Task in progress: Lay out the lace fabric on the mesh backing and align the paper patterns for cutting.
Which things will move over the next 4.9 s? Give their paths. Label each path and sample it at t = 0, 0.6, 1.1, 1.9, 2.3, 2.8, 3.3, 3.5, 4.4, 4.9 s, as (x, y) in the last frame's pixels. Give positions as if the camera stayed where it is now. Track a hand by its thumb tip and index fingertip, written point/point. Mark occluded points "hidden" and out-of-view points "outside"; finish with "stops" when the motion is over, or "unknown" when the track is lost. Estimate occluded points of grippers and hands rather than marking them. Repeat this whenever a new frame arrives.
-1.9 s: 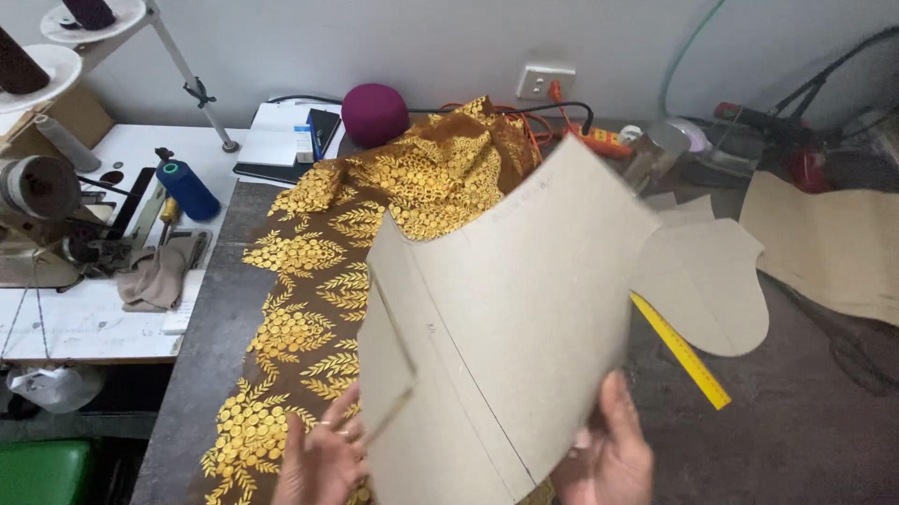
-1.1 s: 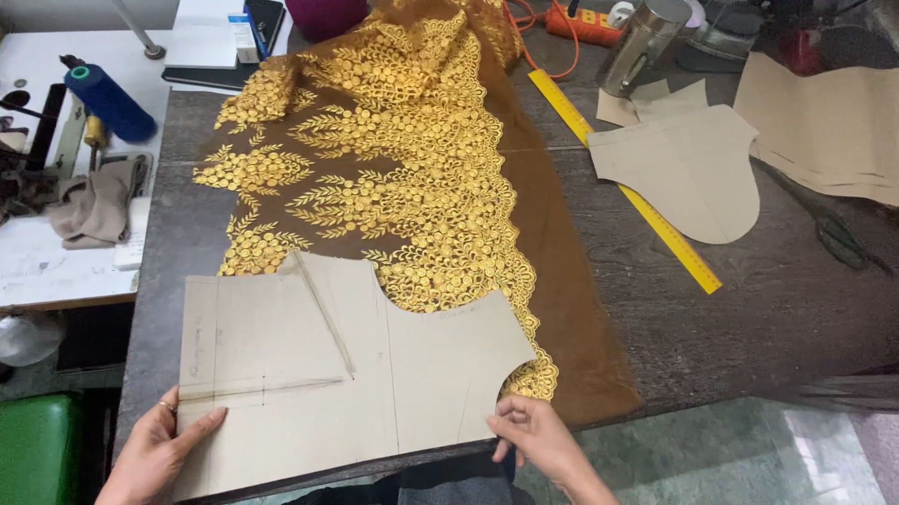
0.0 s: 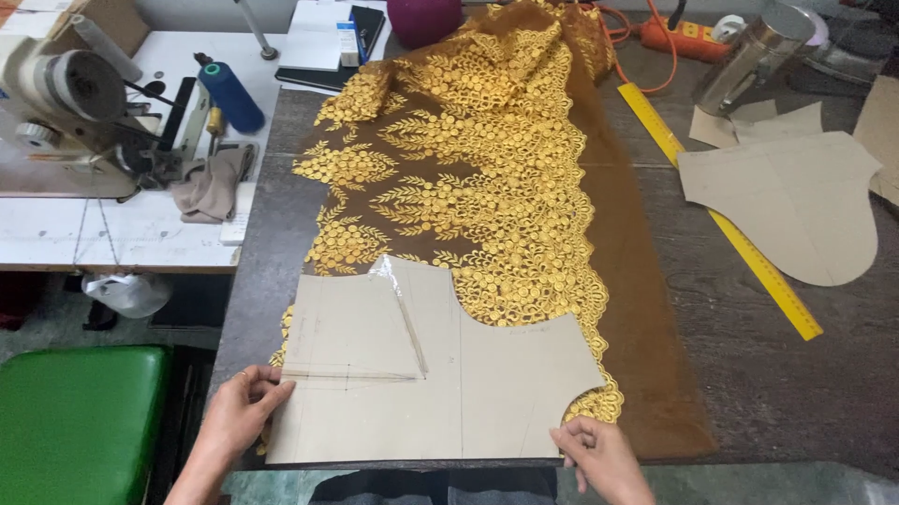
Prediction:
left hand: (289, 385)/(285, 384) (286, 389)/(278, 390) (283, 387)/(275, 392) (281, 386)/(276, 390) (283, 386)/(277, 390) (288, 386)/(281, 391) (292, 389)/(285, 389) (304, 380)/(291, 383) (305, 366)/(294, 383) (304, 366)/(291, 384)
right hand: (553, 430)/(563, 451) (550, 423)/(563, 450) (596, 406)/(589, 413) (627, 386)/(618, 389) (618, 395)/(611, 386) (586, 401)/(589, 375) (533, 432)/(557, 363) (542, 432)/(564, 364) stops

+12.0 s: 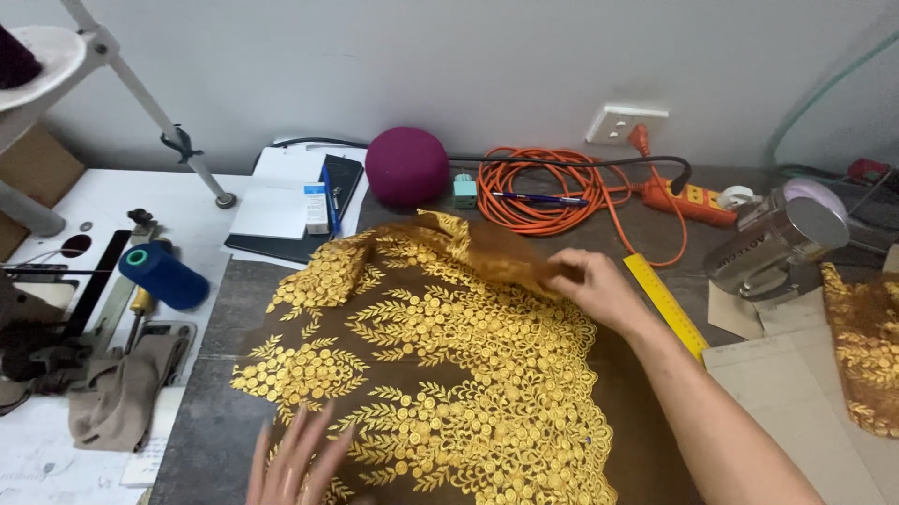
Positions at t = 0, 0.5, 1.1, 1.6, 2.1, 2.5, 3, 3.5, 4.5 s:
gold lace fabric on brown mesh: (449, 400) (449, 388) (456, 383) (453, 385) (449, 364) (452, 370) (440, 377) (448, 383) (438, 385)
left hand: outside/(354, 420) (431, 266)/(465, 233) (508, 213)/(517, 202) (375, 270)/(364, 229) (354, 211)/(355, 215) (439, 340)/(447, 296) (353, 328)/(351, 303) (335, 285)/(296, 276) (418, 322)/(418, 286)
right hand: (546, 282)/(535, 274) (553, 329)/(536, 325) (512, 255)/(507, 241) (599, 199)/(567, 187) (633, 161)/(612, 147) (501, 286)/(483, 243) (524, 295)/(532, 275) (602, 283)/(623, 272) (474, 310)/(467, 280)

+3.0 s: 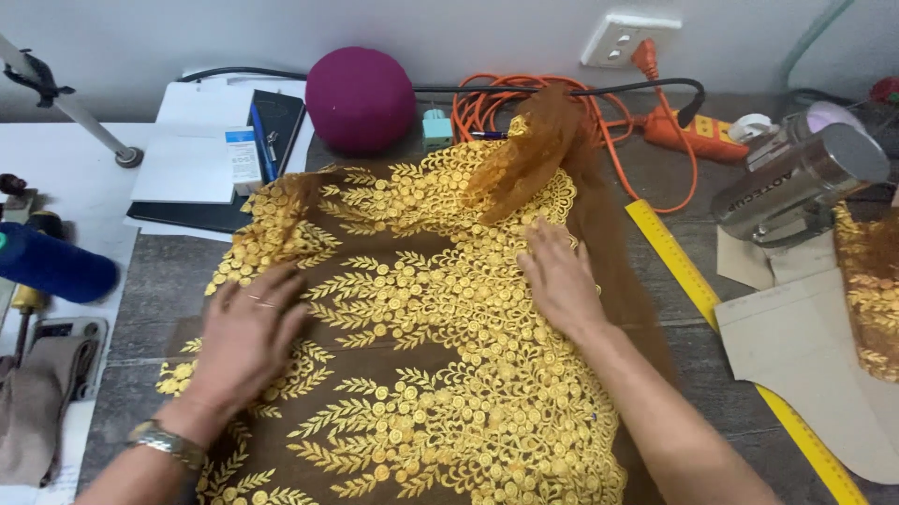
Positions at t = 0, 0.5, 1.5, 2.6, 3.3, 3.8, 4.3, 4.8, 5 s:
gold lace fabric on brown mesh: (421, 365) (433, 363) (419, 375) (418, 380) (482, 429) stops
sleeve paper pattern: (822, 365) (822, 365) (822, 365) (822, 365) (822, 365) (790, 352) (816, 340) (782, 366) (743, 396)
left hand: (311, 312)/(306, 280) (284, 258)/(234, 250) (391, 299)/(387, 254) (367, 389)/(372, 321) (478, 488)/(492, 414) (430, 494)/(436, 419) (378, 504)/(372, 429) (364, 469)/(435, 409) (244, 486)/(424, 432)
right hand: (516, 258)/(523, 233) (596, 235)/(619, 221) (457, 280)/(447, 244) (672, 337)/(679, 302) (722, 450)/(726, 434) (882, 433)/outside outside unknown

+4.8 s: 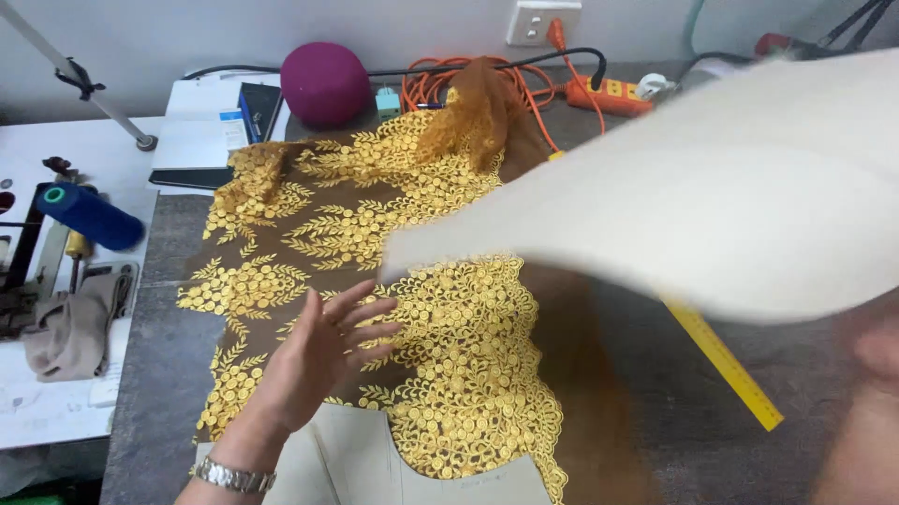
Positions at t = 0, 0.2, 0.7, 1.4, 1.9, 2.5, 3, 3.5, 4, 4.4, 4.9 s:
sleeve paper pattern: (625, 246) (546, 231) (150, 161) (369, 260) (392, 255) (402, 241) (409, 245) stops
yellow ruler: (681, 309) (681, 309) (660, 283) stops
left hand: (312, 293)/(374, 285) (233, 276)/(354, 279) (115, 310)/(94, 289) (312, 353)/(308, 337) (346, 339)/(341, 323) (360, 319)/(357, 304) (361, 319)/(349, 313) (354, 331)/(336, 314) (392, 331)/(379, 306) (392, 366)/(390, 319) (348, 342)/(323, 347)

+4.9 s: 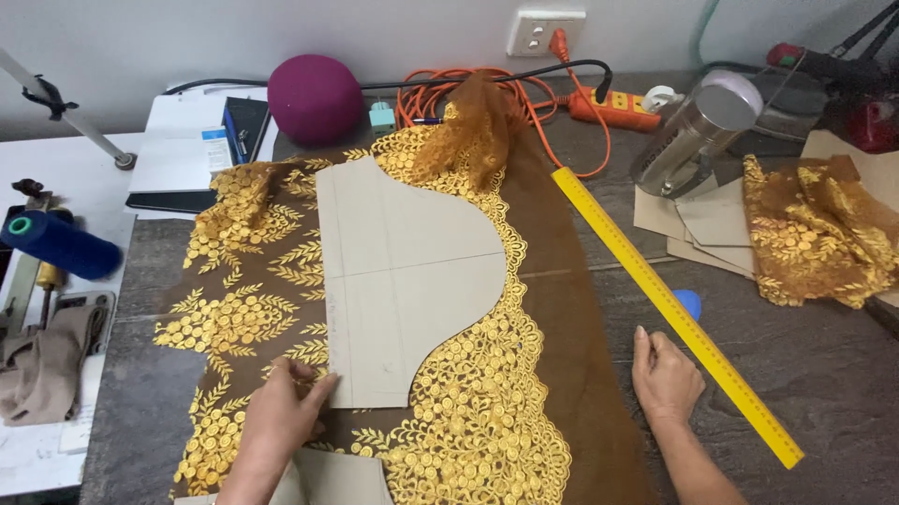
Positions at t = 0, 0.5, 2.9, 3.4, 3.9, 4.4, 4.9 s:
sleeve paper pattern: (402, 269) (403, 263) (411, 247) stops
left hand: (335, 377)/(309, 383) (330, 369)/(318, 367) unknown
right hand: (641, 334)/(653, 366) (641, 333)/(653, 365) (636, 324)/(647, 344) (684, 384)/(681, 410) (679, 407)/(686, 439) (679, 404)/(684, 440) (672, 402)/(684, 443)

